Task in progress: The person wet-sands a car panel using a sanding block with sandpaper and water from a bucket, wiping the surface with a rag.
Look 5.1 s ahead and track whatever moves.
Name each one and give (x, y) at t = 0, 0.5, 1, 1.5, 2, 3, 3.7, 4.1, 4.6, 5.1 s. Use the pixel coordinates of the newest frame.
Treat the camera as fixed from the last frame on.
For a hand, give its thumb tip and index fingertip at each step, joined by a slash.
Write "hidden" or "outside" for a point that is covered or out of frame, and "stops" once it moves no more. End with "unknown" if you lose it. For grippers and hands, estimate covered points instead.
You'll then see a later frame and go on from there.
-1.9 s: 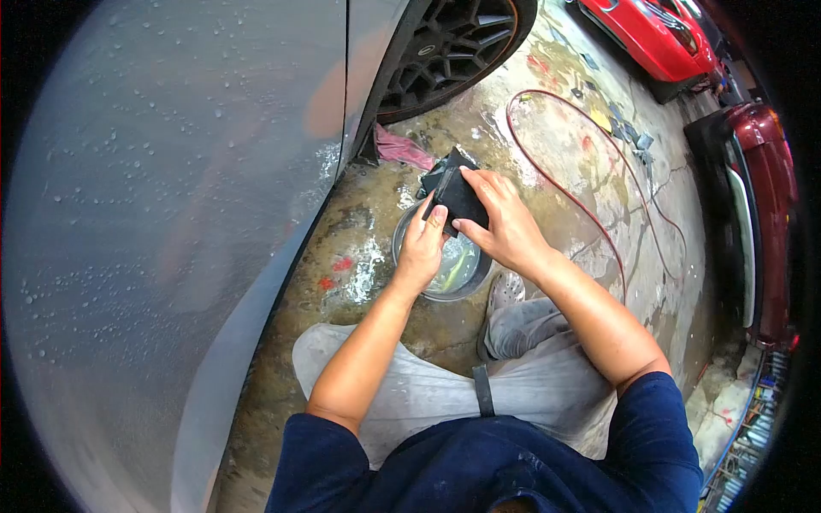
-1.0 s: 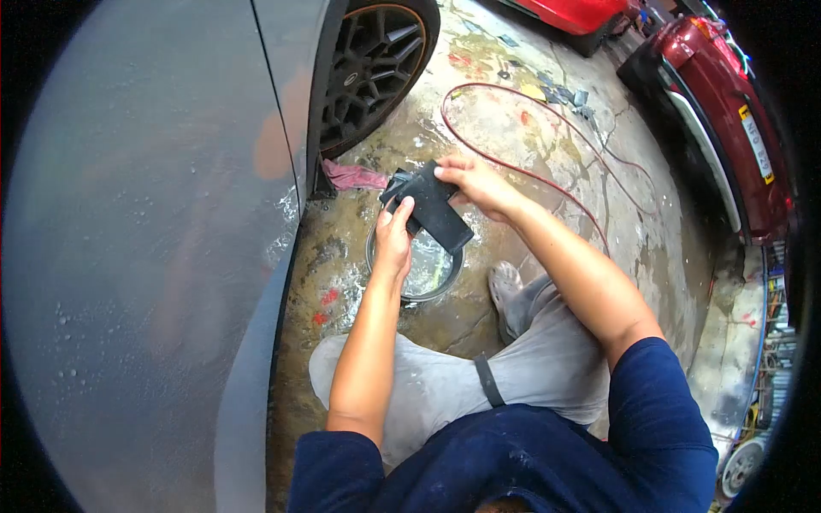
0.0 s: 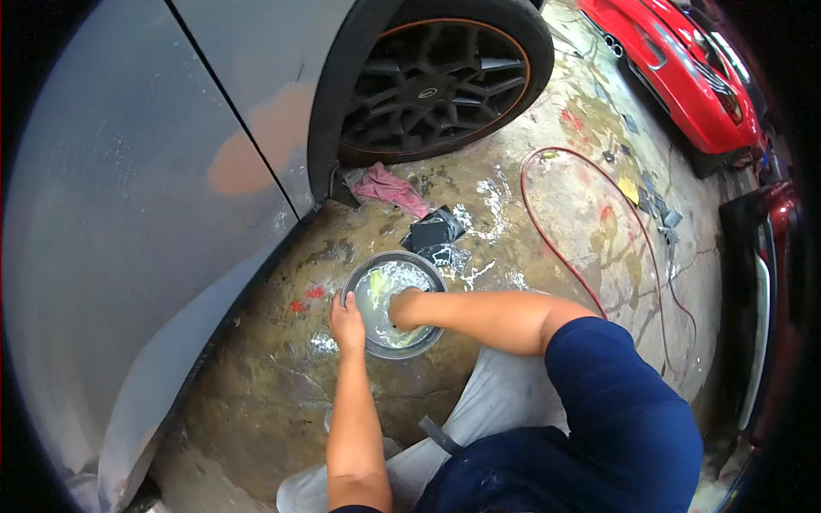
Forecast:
black sanding block with sandpaper: (396, 315) (396, 317) (309, 125) (298, 160) (318, 97) (296, 154) (298, 133) (312, 91) (304, 129) (301, 137)
right hand: (407, 326)/(407, 319) (401, 324)/(399, 315) (310, 144)/(295, 102) (307, 174)/(282, 157) (311, 127)/(295, 103) (306, 169)/(283, 146) (313, 142)/(291, 117) (309, 113)/(300, 75) (318, 147)/(291, 126) (311, 155)/(286, 128)

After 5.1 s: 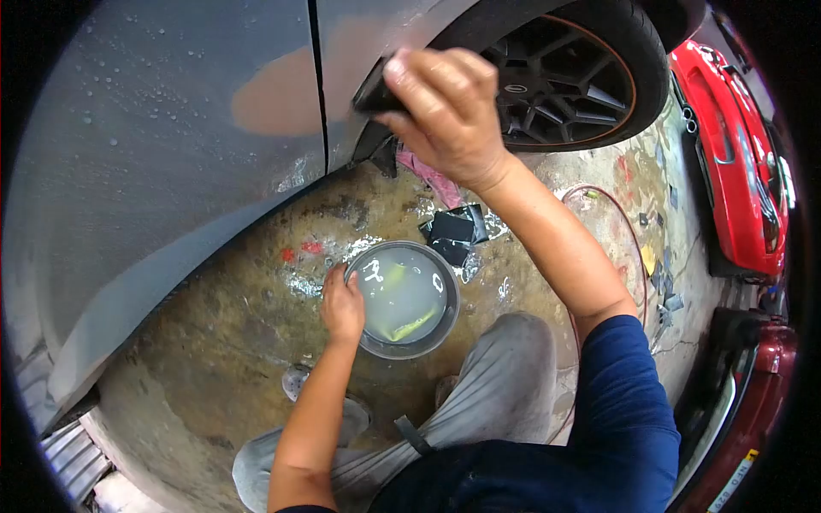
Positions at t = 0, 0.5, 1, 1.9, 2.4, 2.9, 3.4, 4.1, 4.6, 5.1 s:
black sanding block with sandpaper: (387, 90) (447, 30) (357, 170) (421, 96) (380, 73) (364, 111) (437, 32) (376, 97) (443, 37) (358, 121)
right hand: (386, 117)/(377, 71) (415, 67)/(430, 18) (374, 196)/(356, 163) (406, 127)/(418, 51) (383, 101)/(373, 54) (369, 136)/(354, 100) (403, 86)/(410, 43) (377, 125)/(367, 81) (416, 60)/(443, 3) (378, 135)/(356, 105)

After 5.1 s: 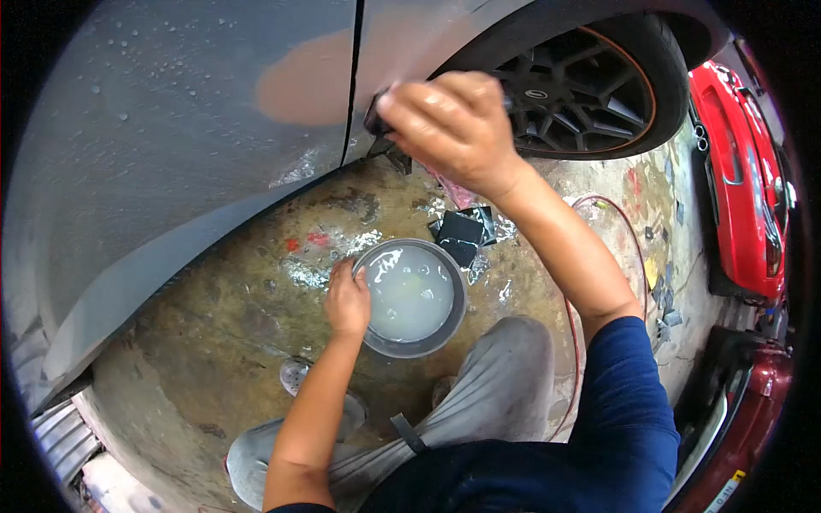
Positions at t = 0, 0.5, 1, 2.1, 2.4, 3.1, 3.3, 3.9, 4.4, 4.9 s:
black sanding block with sandpaper: (386, 114) (440, 64) (408, 82) (453, 58) (449, 59) (388, 103) (451, 41) (423, 209) (456, 192) (450, 198)
left hand: (360, 269)/(350, 258) (361, 271)/(352, 260) (359, 268)/(350, 257) (361, 270)/(351, 260) (360, 269)/(350, 259) (361, 267)/(350, 256) (360, 269)/(350, 259) (373, 276)/(365, 257) (414, 291)/(406, 308) unknown
right hand: (404, 130)/(388, 98) (426, 86)/(451, 41) (418, 110)/(406, 74) (430, 84)/(464, 31) (430, 85)/(459, 37) (391, 123)/(377, 87) (426, 71)/(463, 12) (416, 224)/(427, 192) (447, 202)/(462, 174) (445, 210)/(459, 182)

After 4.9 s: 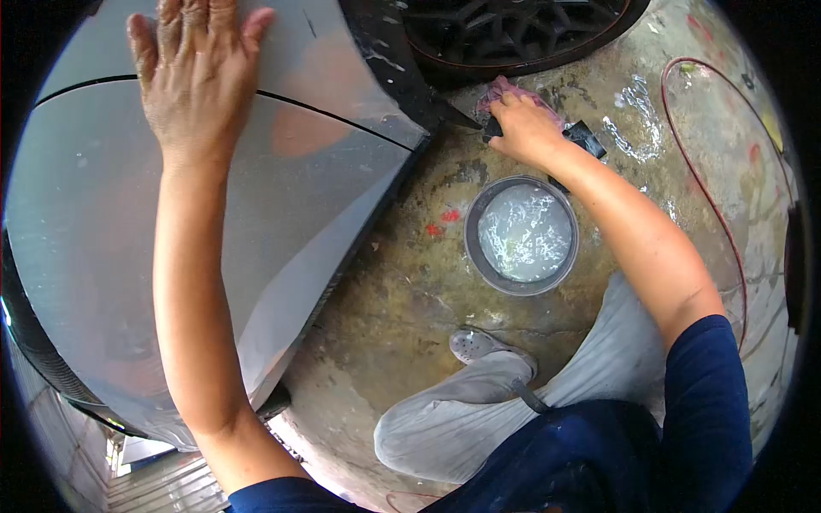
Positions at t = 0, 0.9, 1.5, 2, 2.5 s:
black sanding block with sandpaper: (498, 130) (500, 137) (492, 153) (494, 141) (496, 142)
light green rag: hidden (509, 256) (527, 259) (540, 261) (543, 275)
left hand: (264, 8)/outside (425, 199)/(412, 159) (536, 255)/(528, 244) (540, 246)/(537, 237) (563, 274)/(561, 258)
right hand: (498, 142)/(498, 112) (497, 147)/(499, 122) (487, 167)/(495, 149) (490, 152)/(498, 137) (491, 152)/(499, 136)

